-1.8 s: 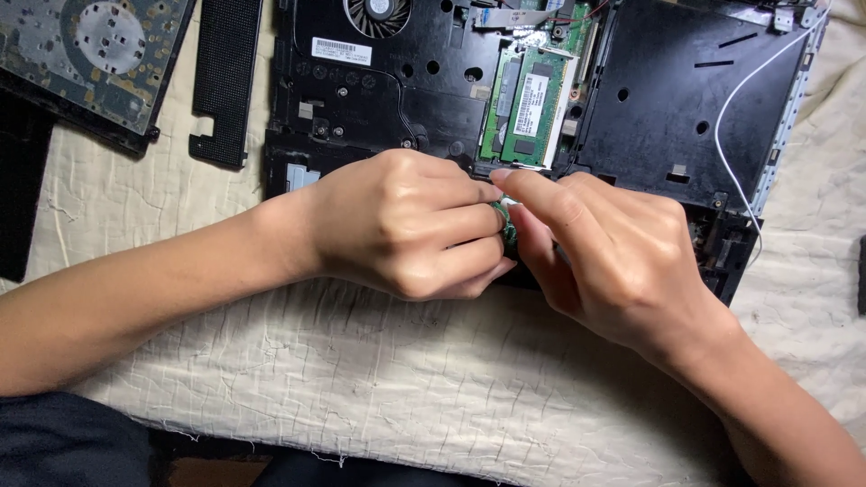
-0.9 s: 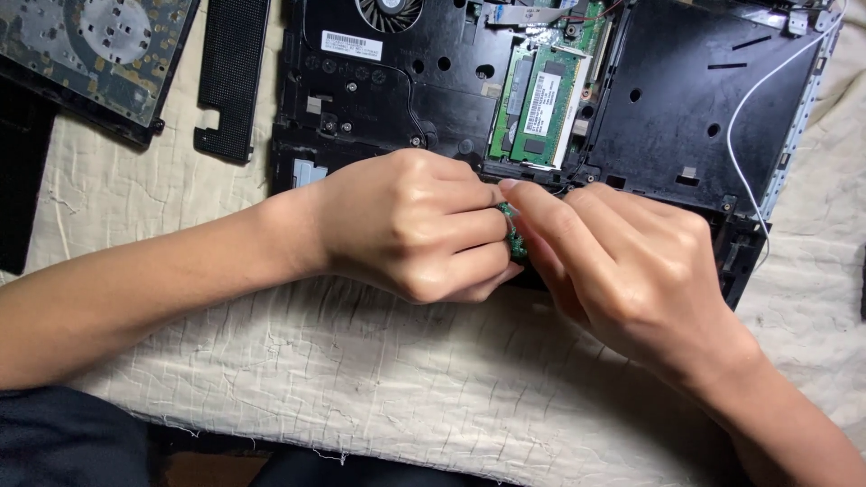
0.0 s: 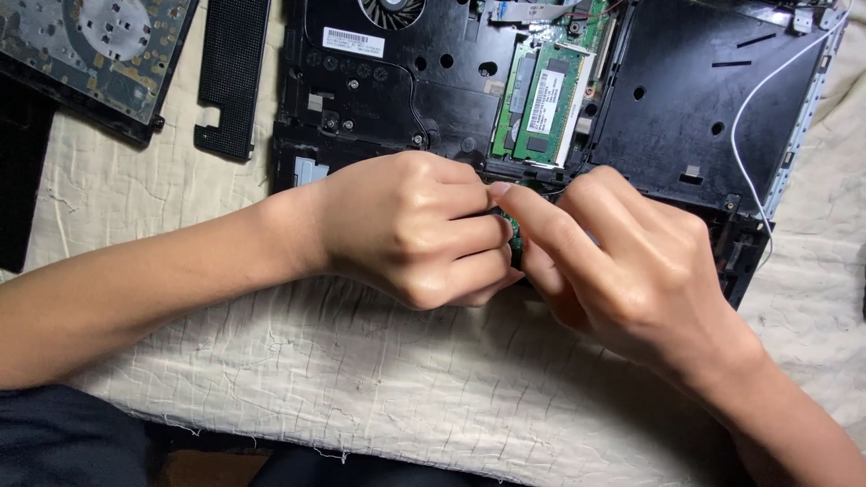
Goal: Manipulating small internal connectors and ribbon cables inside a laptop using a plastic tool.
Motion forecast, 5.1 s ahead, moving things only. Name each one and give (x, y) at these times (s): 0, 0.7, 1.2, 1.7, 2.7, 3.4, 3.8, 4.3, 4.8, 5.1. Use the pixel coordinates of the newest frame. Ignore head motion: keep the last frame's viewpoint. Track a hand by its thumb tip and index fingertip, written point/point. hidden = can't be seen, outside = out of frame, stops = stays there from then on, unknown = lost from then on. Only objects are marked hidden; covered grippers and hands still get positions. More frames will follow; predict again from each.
white precision screwdriver: hidden hidden hidden hidden hidden hidden (518, 214) (544, 224) (571, 234) (587, 240)

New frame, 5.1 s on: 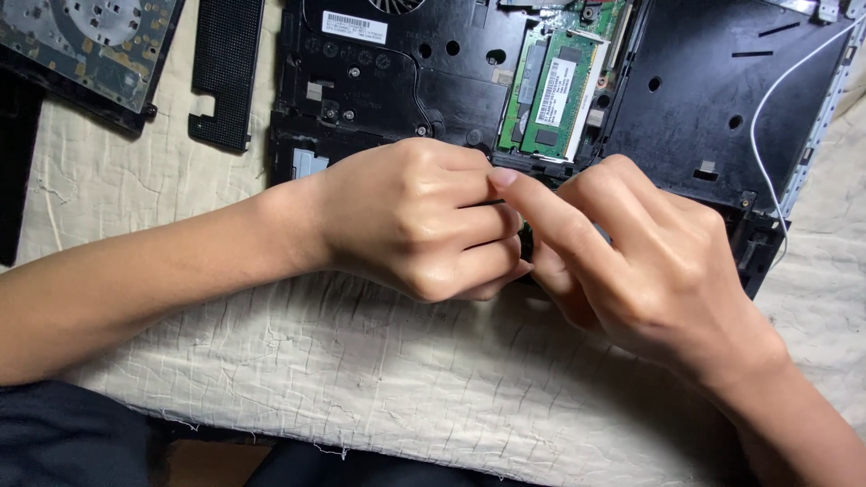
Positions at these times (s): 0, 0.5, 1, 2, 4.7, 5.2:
left hand: (519, 240)/(471, 238) (520, 234)/(468, 240) (519, 238)/(470, 243) (524, 236)/(483, 239) (520, 266)/(491, 264) (521, 258)/(490, 255)
right hand: (542, 216)/(512, 170) (543, 211)/(507, 177) (543, 207)/(520, 172) (541, 196)/(520, 170) unknown

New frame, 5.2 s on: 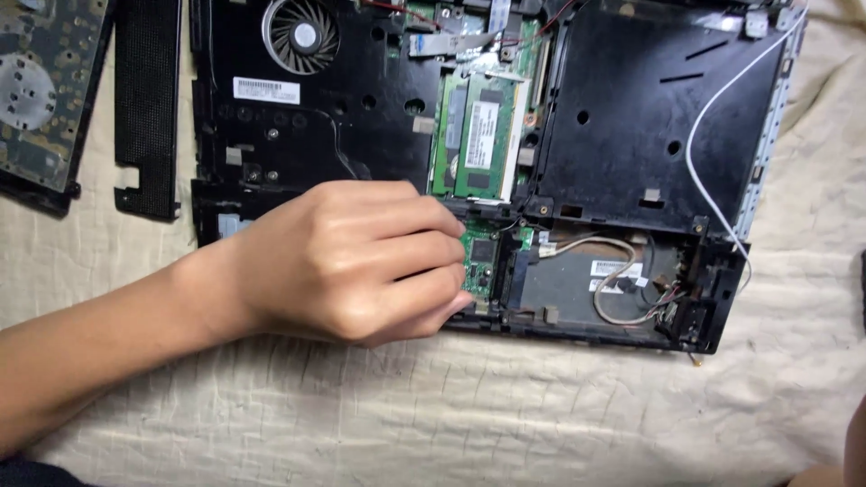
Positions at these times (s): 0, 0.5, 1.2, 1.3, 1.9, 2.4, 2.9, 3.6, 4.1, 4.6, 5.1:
white precision screwdriver: hidden hidden (689, 176) (664, 183) (641, 140) (658, 151) (643, 151) (642, 142) (642, 135) (642, 138) (630, 142)
left hand: (467, 276)/(436, 277) (466, 258)/(434, 260) (460, 226)/(492, 195) (466, 233)/(516, 158) (489, 243)/(529, 133) (500, 224)/(532, 131) (495, 212)/(524, 137) (489, 196)/(523, 141) (491, 194)/(524, 133) stops

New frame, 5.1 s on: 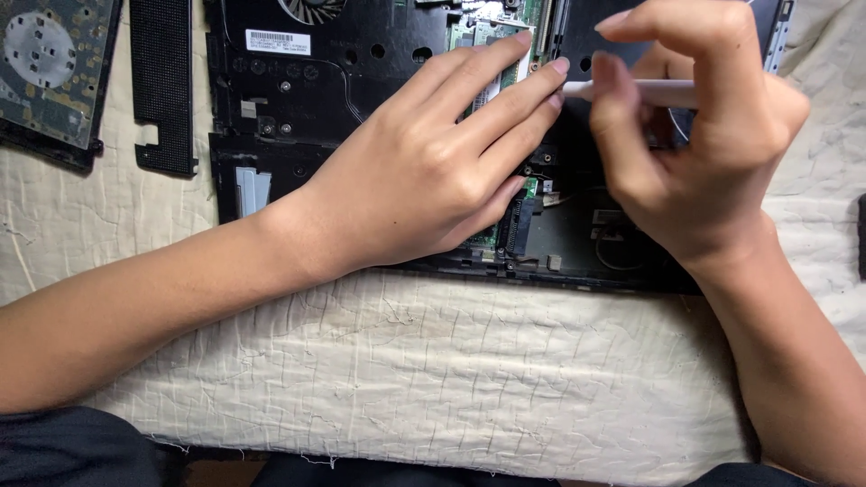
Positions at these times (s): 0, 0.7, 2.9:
left hand: (515, 153)/(545, 93) (517, 162)/(553, 95) (510, 189)/(551, 97)
right hand: (605, 50)/(623, 25) (620, 63)/outside outside

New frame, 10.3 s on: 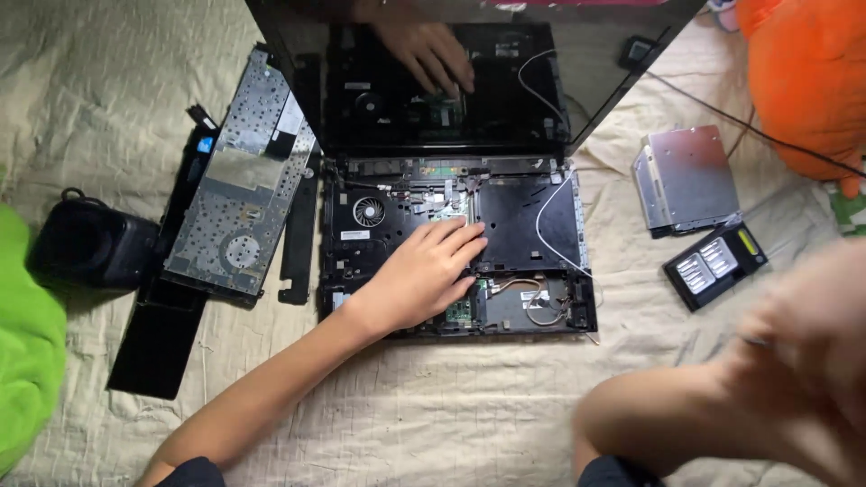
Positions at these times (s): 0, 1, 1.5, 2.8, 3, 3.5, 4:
white precision screwdriver: hidden (500, 213) (483, 215) (482, 204) (481, 203) (450, 223) (435, 216)
left hand: (467, 277)/(481, 236) (434, 194)/(412, 233) (440, 214)/(412, 253) (442, 219)/(431, 240) (442, 223)/(430, 242) (426, 219)/(393, 254) (435, 217)/(394, 255)
right hand: outside/(839, 347) (509, 167)/(479, 187) (466, 191)/(458, 216) (472, 201)/(473, 178) (473, 204)/(476, 165) (434, 210)/(445, 210) (428, 224)/(425, 217)

